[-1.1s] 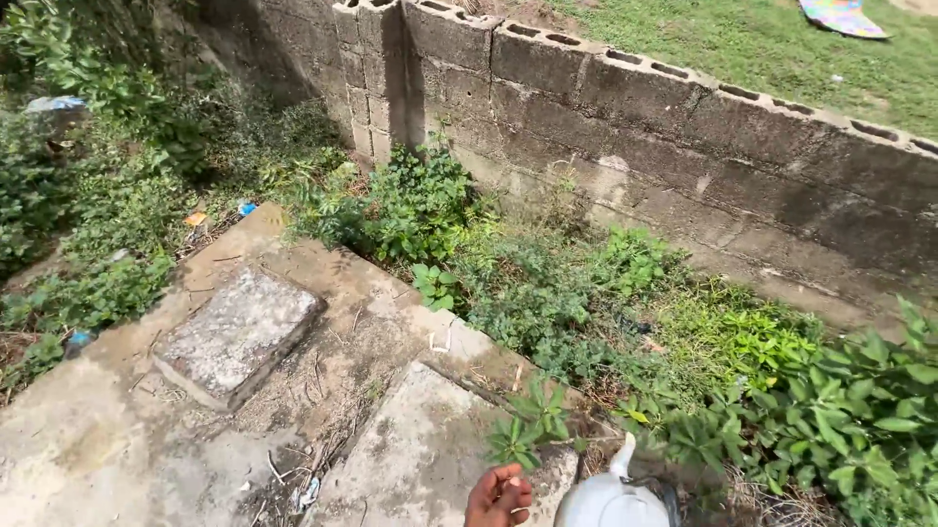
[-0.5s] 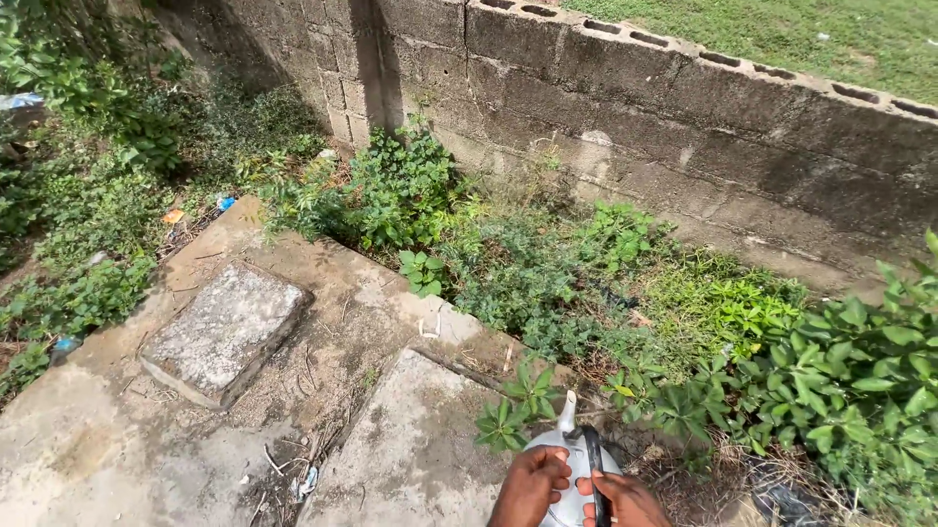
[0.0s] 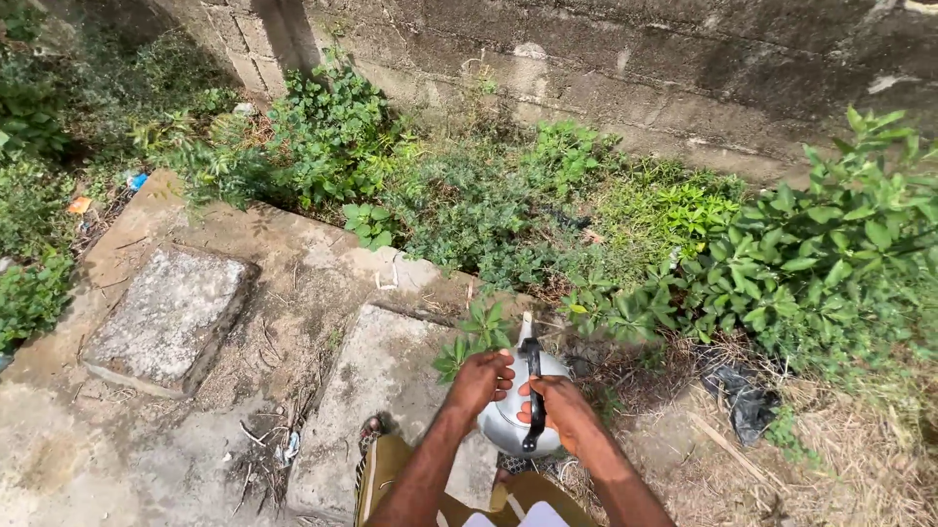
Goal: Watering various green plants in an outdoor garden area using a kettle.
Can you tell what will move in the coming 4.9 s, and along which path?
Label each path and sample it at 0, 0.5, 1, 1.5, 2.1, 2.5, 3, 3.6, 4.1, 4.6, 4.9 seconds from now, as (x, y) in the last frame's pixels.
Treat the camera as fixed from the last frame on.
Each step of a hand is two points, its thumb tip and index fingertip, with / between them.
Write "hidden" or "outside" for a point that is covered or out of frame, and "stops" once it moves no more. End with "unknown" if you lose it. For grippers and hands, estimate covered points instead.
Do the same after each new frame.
silver kettle with black handle: (522, 407) (484, 418) (462, 414) (479, 403) (488, 394) (491, 426) (496, 413) (499, 400) (490, 417) (484, 414) (493, 413)
left hand: (504, 357)/(511, 360) (496, 347)/(498, 365) (480, 337)/(485, 357) (470, 323)/(476, 331) (461, 324)/(468, 327) (460, 322)/(467, 328) (454, 323)/(461, 329) (458, 325)/(465, 329) (458, 323)/(463, 331) (453, 320)/(458, 324) (456, 311)/(459, 315)
right hand: (534, 378)/(523, 392) (501, 379)/(486, 385) (471, 368)/(461, 375) (494, 368)/(485, 383) (497, 369)/(486, 387) (488, 387)/(486, 407) (503, 374)/(497, 393) (511, 371)/(502, 389) (494, 392)/(488, 413) (483, 387)/(478, 408) (489, 390)/(488, 410)

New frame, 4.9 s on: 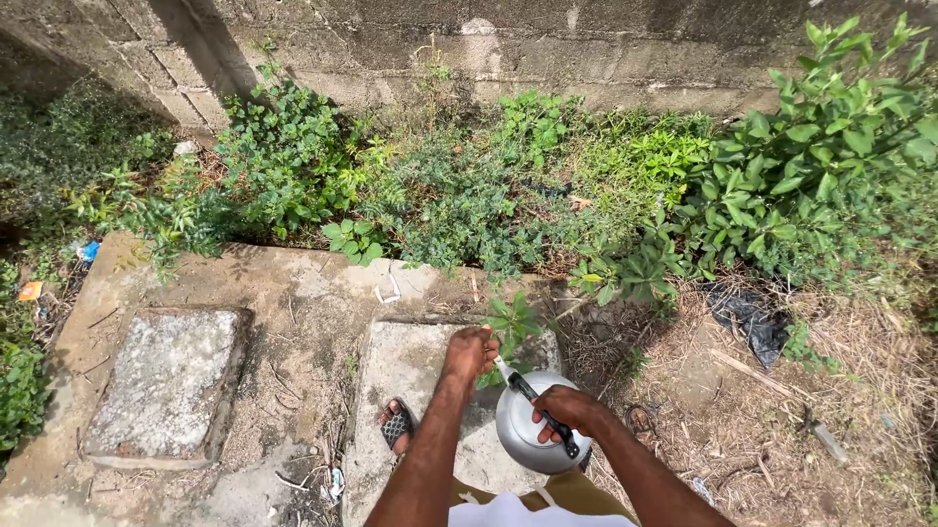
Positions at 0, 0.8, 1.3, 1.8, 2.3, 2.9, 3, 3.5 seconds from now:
silver kettle with black handle: (544, 422) (559, 418) (557, 411) (554, 405) (547, 405) (553, 409) (556, 414) (564, 426)
left hand: (487, 330)/(490, 332) (494, 334)/(499, 334) (499, 329)/(503, 329) (501, 328)/(504, 328) (509, 333)/(514, 335) (504, 332)/(509, 333) stops
right hand: (535, 400)/(537, 420) (556, 391)/(553, 408) (561, 388)/(557, 405) (557, 379)/(551, 397) (543, 375)/(541, 393) (546, 391)/(548, 410) (547, 397)/(551, 417) (558, 400)/(562, 419)

